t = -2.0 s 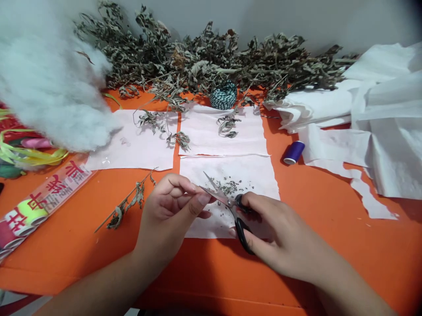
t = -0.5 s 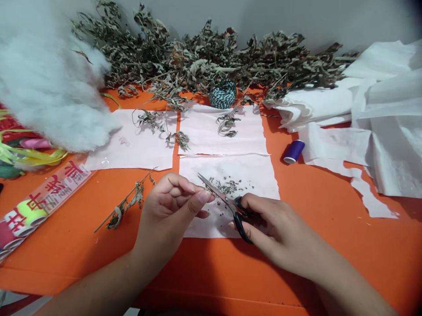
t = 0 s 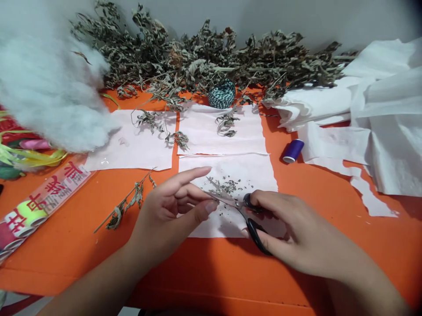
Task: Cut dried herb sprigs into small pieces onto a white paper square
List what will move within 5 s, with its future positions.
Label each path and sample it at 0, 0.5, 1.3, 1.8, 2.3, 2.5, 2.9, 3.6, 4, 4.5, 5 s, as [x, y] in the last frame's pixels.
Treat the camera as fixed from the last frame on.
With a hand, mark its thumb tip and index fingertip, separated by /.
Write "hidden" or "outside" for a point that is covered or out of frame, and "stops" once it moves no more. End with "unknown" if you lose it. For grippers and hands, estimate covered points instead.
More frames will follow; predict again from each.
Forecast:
black-handled scissors: [239, 206] [239, 211] [237, 213] [238, 212] [239, 213] [239, 213] [239, 217] [240, 217] [241, 222] [242, 219] [240, 222]
small dried herb piece: [217, 201] [219, 206] [218, 204] [218, 204] [219, 205] [219, 205] [220, 205] [220, 206] [221, 208] stops
left hand: [218, 201]/[211, 170] [222, 205]/[213, 182] [228, 207]/[217, 190] [219, 207]/[214, 191] [218, 210]/[215, 193] [219, 211]/[216, 195] [219, 213]/[215, 194] [222, 213]/[216, 198] [223, 216]/[215, 201] [221, 217]/[214, 201] [221, 216]/[215, 197]
right hand: [251, 225]/[256, 220] [250, 229]/[260, 226] [251, 232]/[258, 229] [247, 230]/[260, 231] [250, 234]/[260, 235] [250, 232]/[262, 235] [249, 237]/[254, 231] [250, 237]/[260, 234] [255, 244]/[264, 239] [252, 237]/[264, 238] [252, 245]/[260, 239]

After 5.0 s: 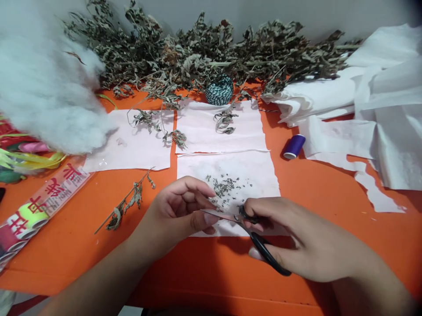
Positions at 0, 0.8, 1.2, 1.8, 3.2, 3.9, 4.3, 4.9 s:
black-handled scissors: [240, 221] [242, 229] [240, 225] [240, 205] [235, 205] [235, 206] [235, 208] [236, 209]
small dried herb piece: [218, 210] [214, 216] [214, 213] [212, 196] [214, 202] [215, 205] [213, 205] [207, 204]
left hand: [218, 216]/[212, 197] [218, 233]/[216, 204] [217, 221]/[212, 200] [215, 194]/[200, 174] [217, 197]/[209, 181] [218, 202]/[210, 179] stops
right hand: [252, 244]/[260, 238] [263, 251]/[269, 247] [252, 242]/[265, 245] [252, 224]/[257, 217] [248, 221]/[252, 216] [250, 224]/[256, 220] [249, 227]/[256, 221] [251, 229]/[263, 228]

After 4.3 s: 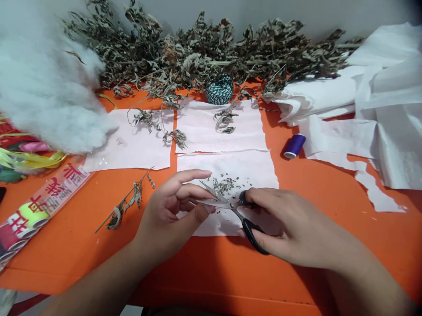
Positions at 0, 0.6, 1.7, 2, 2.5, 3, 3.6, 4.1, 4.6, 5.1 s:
black-handled scissors: [235, 207] [236, 208] [235, 205] [235, 205] [235, 206] [236, 206] [237, 203] [236, 203] [237, 203] [239, 199]
small dried herb piece: [213, 205] [206, 203] [203, 198] [203, 198] [206, 198] [208, 195] [209, 196] stops
left hand: [217, 202]/[209, 177] [215, 200]/[209, 176] [211, 193]/[205, 174] [211, 195]/[206, 174] [214, 195]/[208, 174] [214, 194]/[206, 173] [211, 191]/[200, 172] [214, 193]/[202, 173] [213, 193]/[203, 175] [213, 191]/[198, 172]
right hand: [249, 226]/[256, 220] [251, 228]/[263, 227] [249, 224]/[253, 217] [249, 224]/[255, 221] [249, 222]/[260, 223] [251, 219]/[262, 224] [250, 219]/[255, 215] [249, 218]/[255, 218] [251, 216]/[259, 221] [252, 209]/[258, 210]

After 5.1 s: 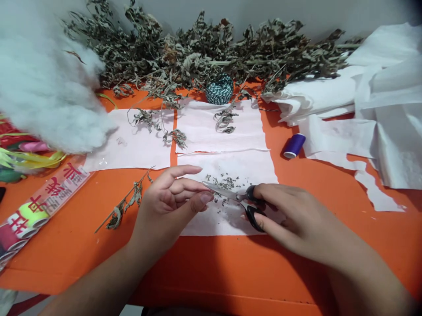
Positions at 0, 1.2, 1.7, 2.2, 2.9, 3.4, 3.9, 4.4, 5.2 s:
black-handled scissors: [239, 198] [235, 201] [234, 200] [235, 202] [236, 202] [237, 202] [239, 199] [239, 197] [255, 205]
small dried herb piece: [212, 194] [204, 196] [211, 199] [211, 197] [210, 195] [210, 193] [204, 189] hidden hidden
left hand: [213, 191]/[198, 172] [211, 193]/[200, 176] [210, 191]/[202, 176] [211, 193]/[203, 176] [212, 191]/[203, 177] [212, 194]/[206, 185] [205, 185]/[195, 174] [216, 227]/[233, 226] [207, 216]/[234, 216]
right hand: [251, 209]/[258, 210] [249, 215]/[257, 210] [248, 213]/[258, 212] [247, 213]/[259, 216] [250, 213]/[260, 217] [251, 212]/[261, 217] [254, 209]/[258, 208] [258, 211]/[267, 211] [279, 225]/[290, 228]

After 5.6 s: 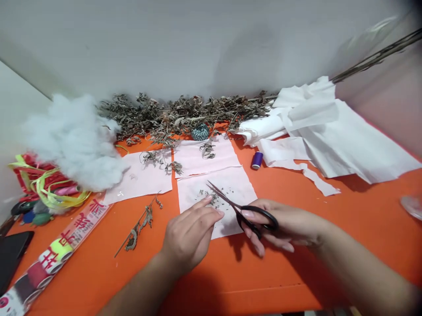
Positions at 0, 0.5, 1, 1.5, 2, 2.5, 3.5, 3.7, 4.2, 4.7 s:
black-handled scissors: [236, 208] [236, 223] [242, 220] [243, 205] [226, 189] [226, 203] [222, 211] stops
left hand: [208, 221]/[225, 217] [209, 228]/[231, 222] [207, 215]/[219, 208] [203, 197]/[196, 189] [202, 193]/[191, 187] [199, 191]/[191, 188] [204, 201]/[202, 193] stops
right hand: [241, 210]/[251, 235] [241, 220]/[237, 259] [252, 225]/[249, 261] [251, 222]/[256, 224] [230, 201]/[233, 197] [232, 215]/[236, 208] [230, 219]/[236, 217] [232, 220]/[237, 219] [235, 220]/[238, 219] [234, 222]/[235, 218]

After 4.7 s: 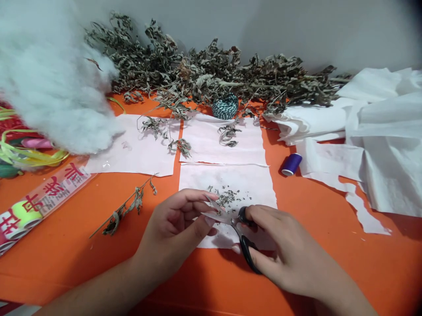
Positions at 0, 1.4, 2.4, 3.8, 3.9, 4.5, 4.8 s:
left hand: [219, 213]/[218, 200] [218, 210]/[214, 200] [217, 213]/[214, 204] [216, 209]/[214, 195] [216, 211]/[214, 194] [216, 209]/[212, 194] [216, 206]/[210, 193]

